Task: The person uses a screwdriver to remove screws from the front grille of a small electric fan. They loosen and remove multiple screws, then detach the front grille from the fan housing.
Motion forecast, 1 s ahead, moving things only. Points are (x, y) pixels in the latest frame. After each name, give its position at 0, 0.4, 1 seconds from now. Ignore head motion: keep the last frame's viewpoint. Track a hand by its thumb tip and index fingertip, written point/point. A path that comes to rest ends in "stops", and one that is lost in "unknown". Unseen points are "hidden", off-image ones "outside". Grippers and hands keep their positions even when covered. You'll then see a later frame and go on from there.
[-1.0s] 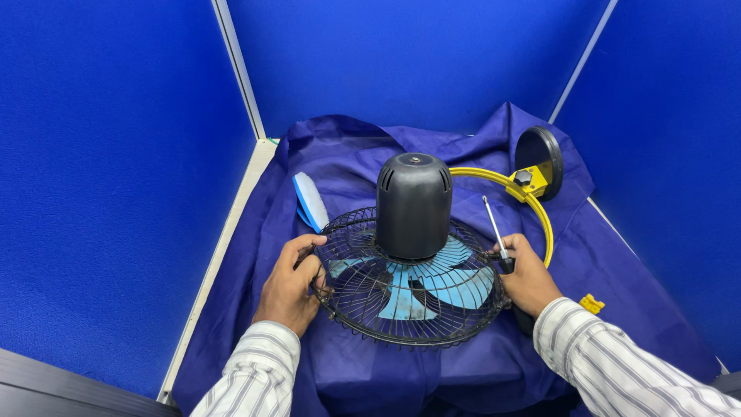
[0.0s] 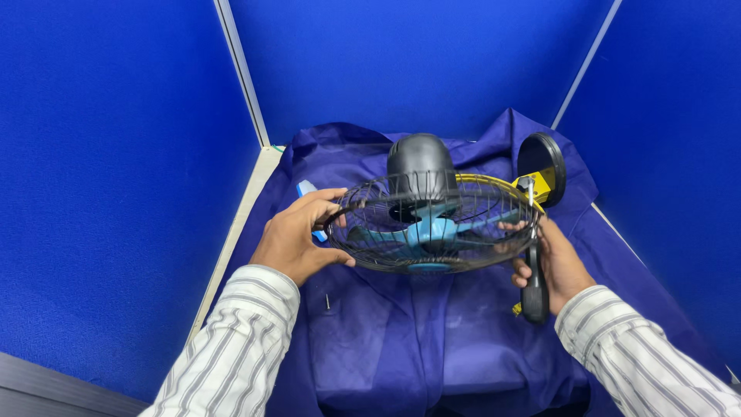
small black fan with blue blades: (428, 220) (410, 219) (402, 222)
black-handled screwdriver: (534, 253) (521, 225) (517, 226)
left hand: (351, 262)/(341, 220) (349, 270)/(329, 235) (341, 267)/(323, 239)
right hand: (533, 212)/(506, 225) (503, 200)/(495, 208) (490, 205)/(488, 199)

